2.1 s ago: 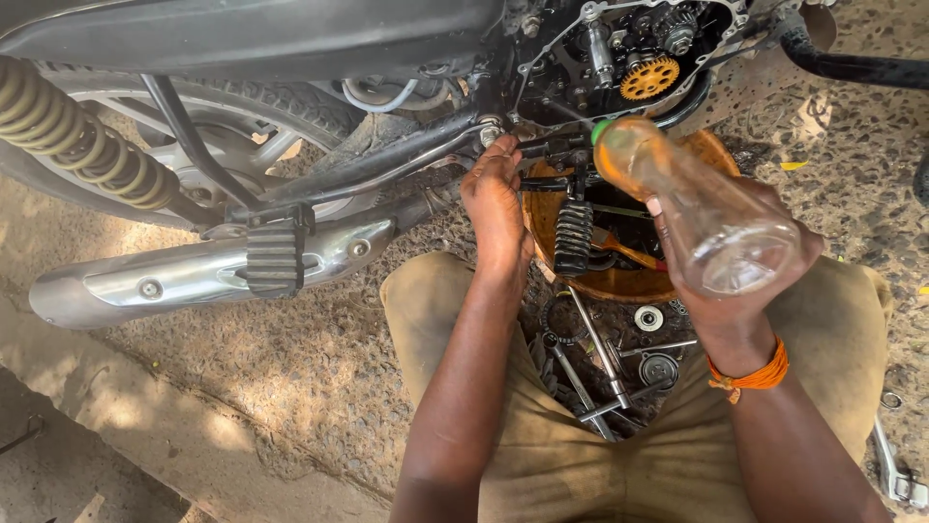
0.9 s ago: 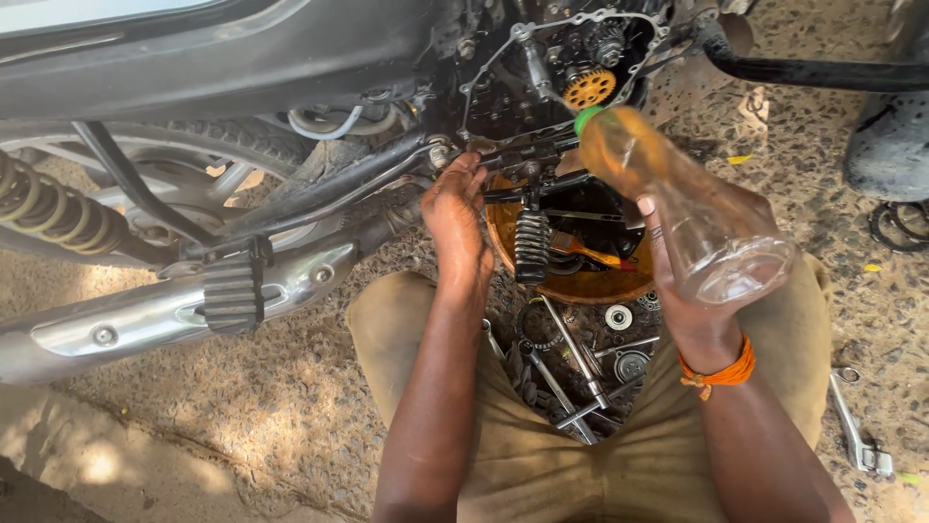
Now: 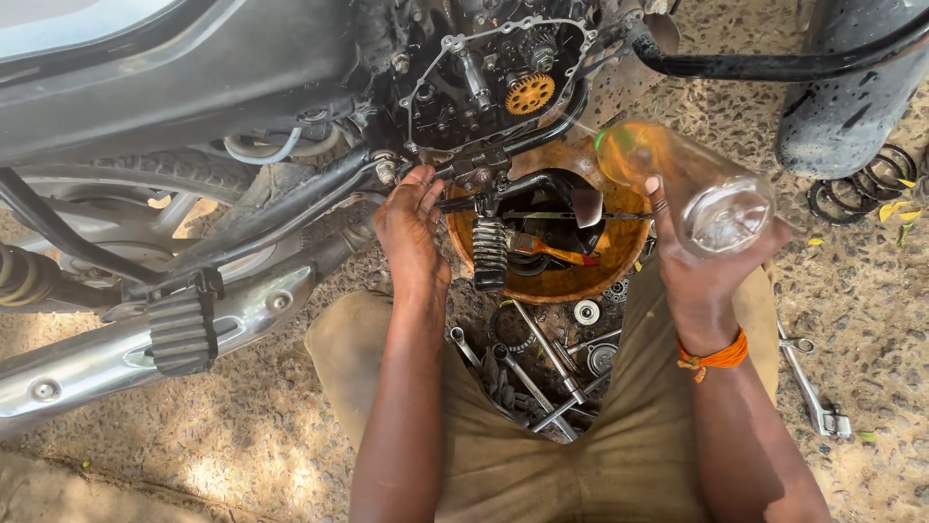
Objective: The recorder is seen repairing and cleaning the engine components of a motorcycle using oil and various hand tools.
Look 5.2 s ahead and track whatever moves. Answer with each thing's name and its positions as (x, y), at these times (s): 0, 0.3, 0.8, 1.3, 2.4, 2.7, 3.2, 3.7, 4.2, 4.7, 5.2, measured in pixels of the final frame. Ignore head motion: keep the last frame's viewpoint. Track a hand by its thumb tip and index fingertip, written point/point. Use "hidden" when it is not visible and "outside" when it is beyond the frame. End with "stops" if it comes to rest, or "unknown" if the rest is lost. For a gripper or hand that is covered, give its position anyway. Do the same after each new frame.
clear plastic bottle with green cap: (685, 186) (705, 171) (693, 176) (701, 190) (656, 240) (689, 213) (681, 201) (668, 180) (665, 120) (631, 54) (654, 74)
left hand: (410, 180)/(425, 167) (411, 179)/(423, 170) (409, 181)/(423, 168) (530, 190)/(495, 125) (459, 116)/(481, 120) (465, 144)/(478, 143) (526, 153)/(503, 97) (533, 136)/(506, 119) (531, 135)/(499, 104) (532, 143)/(490, 94) (533, 150)/(516, 155)
right hand: (660, 203)/(759, 198) (671, 190)/(780, 196) (659, 192)/(744, 175) (669, 205)/(755, 192) (626, 245)/(658, 228) (672, 232)/(743, 208) (753, 230)/(724, 186) (642, 186)/(734, 182) (635, 137)/(699, 101) (608, 84)/(643, 64) (631, 105)/(655, 83)

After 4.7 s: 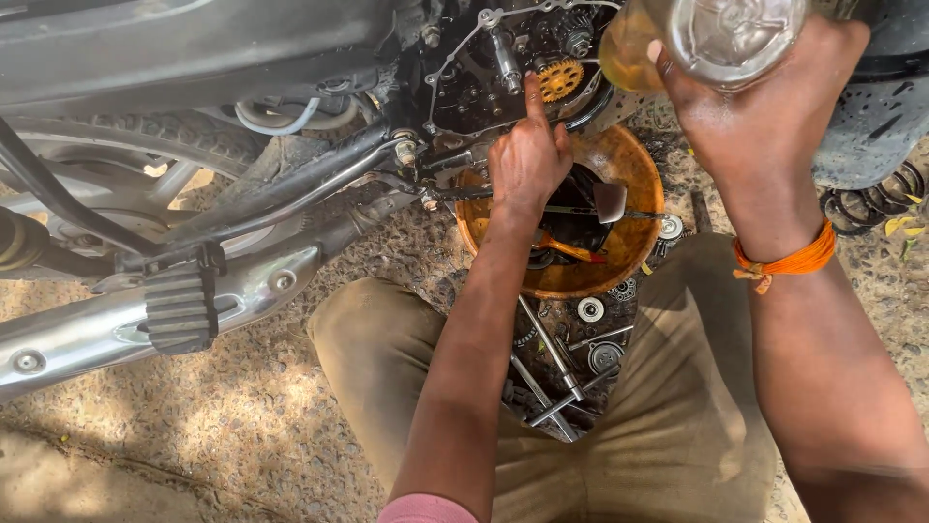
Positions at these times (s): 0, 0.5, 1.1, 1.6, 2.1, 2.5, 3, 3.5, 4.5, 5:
clear plastic bottle with green cap: (697, 36) (709, 63) (651, 108) (682, 118) (696, 106) (707, 113) (750, 132) (683, 191) (781, 106) outside
left hand: (558, 131)/(519, 75) (558, 139)/(539, 143) (566, 170)/(496, 128) (565, 174)/(528, 109) (566, 143)/(501, 108) (552, 155)/(486, 116) (547, 180)/(506, 175) (528, 117)/(534, 126) (513, 79)/(532, 73) (398, 58)/(427, 71)
right hand: (666, 68)/(710, 48) (688, 94)/(719, 71) (650, 151)/(739, 98) (668, 153)/(760, 118) (655, 126)/(729, 91) (667, 159)/(762, 124) (674, 136)/(813, 112) (655, 136)/(724, 107) (694, 158)/(805, 161) outside/(926, 352)

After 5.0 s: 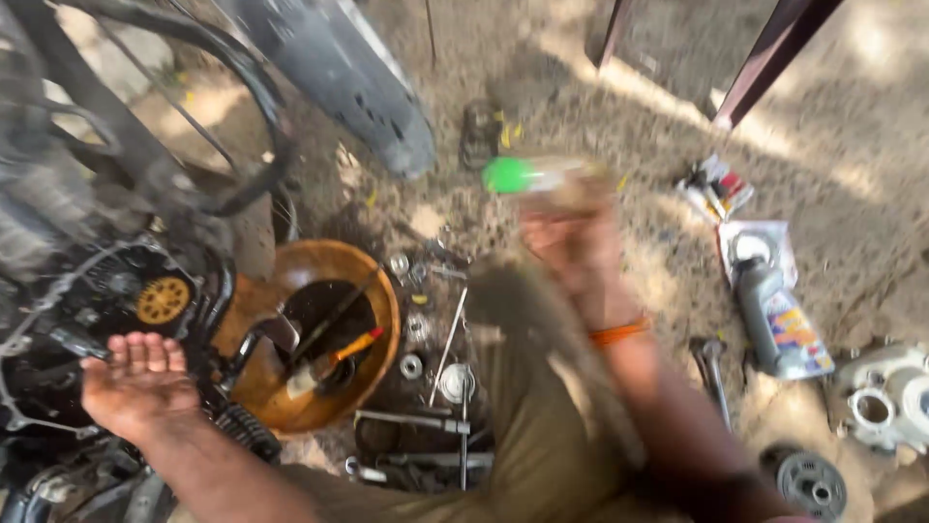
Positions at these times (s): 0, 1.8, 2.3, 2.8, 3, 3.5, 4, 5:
clear plastic bottle with green cap: (559, 182) (764, 441) stops
metal shaft with gear: (707, 189) (707, 189) (708, 225) (667, 228) (590, 216) (363, 290) (254, 381) (439, 341)
red and white parts packet: (718, 189) (718, 189) (718, 189) (718, 189) (718, 189) (718, 189) (708, 215) (636, 230)
right hand: (592, 177)/(563, 166) (740, 326)/(744, 331) (746, 215)/(772, 182) (713, 205)/(717, 205) (664, 179)/(666, 164) (704, 183)/(729, 154) (692, 256)/(698, 212) (745, 388)/(742, 367)

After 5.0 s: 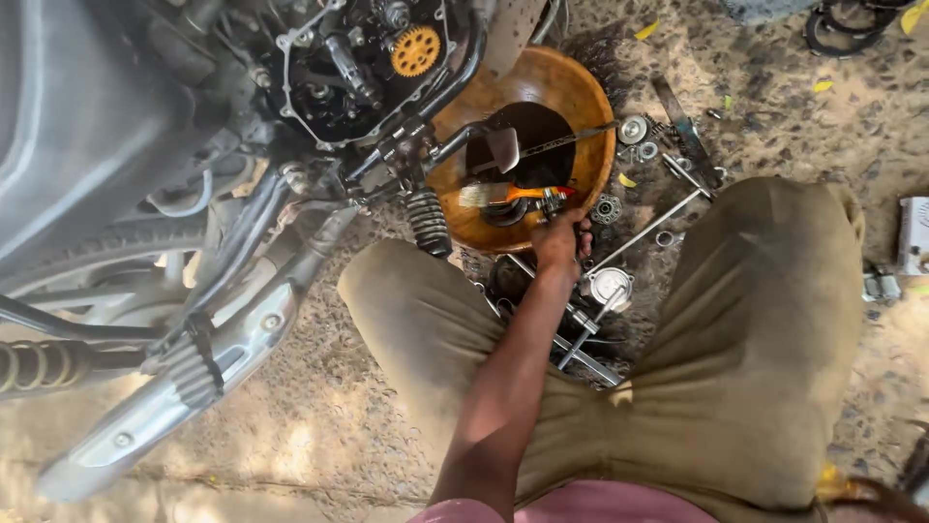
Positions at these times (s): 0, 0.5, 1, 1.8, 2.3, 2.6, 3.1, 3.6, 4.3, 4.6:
clear plastic bottle with green cap: (842, 491) (842, 491) (842, 491) (842, 491) (842, 491) (842, 491) (842, 491) (842, 491) (847, 328) (853, 151)
metal shaft with gear: (563, 225) (524, 223) (605, 218) (646, 227) (656, 227) (707, 176) (790, 203) (650, 196) (614, 173) (545, 186)
flat metal blade: (682, 126) (682, 126) (682, 126) (682, 126) (783, 133) outside outside outside outside hidden
left hand: (580, 210)/(580, 216) (536, 204)/(529, 210) (609, 239)/(605, 230) (658, 240)/(643, 230) (670, 237)/(648, 221) (712, 192)/(703, 180) (807, 192)/(801, 190) (647, 214)/(639, 203) (630, 170)/(616, 168) (540, 134)/(553, 137)
right hand: (852, 468)/(865, 449) (882, 472)/(895, 452) (906, 467)/(917, 448) (783, 319)/(795, 311) (787, 215)/(784, 200) (908, 228)/outside (862, 255)/(861, 248) (907, 463)/(897, 458) unknown

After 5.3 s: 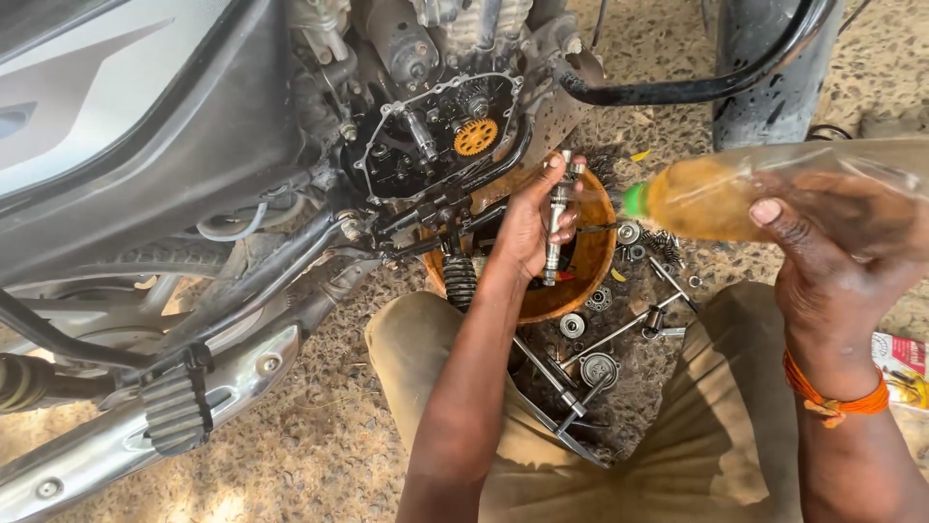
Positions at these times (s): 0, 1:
clear plastic bottle with green cap: (784, 196) (796, 221)
metal shaft with gear: (559, 215) (557, 185)
right hand: (764, 208)/(823, 185) (750, 230)/(807, 208)

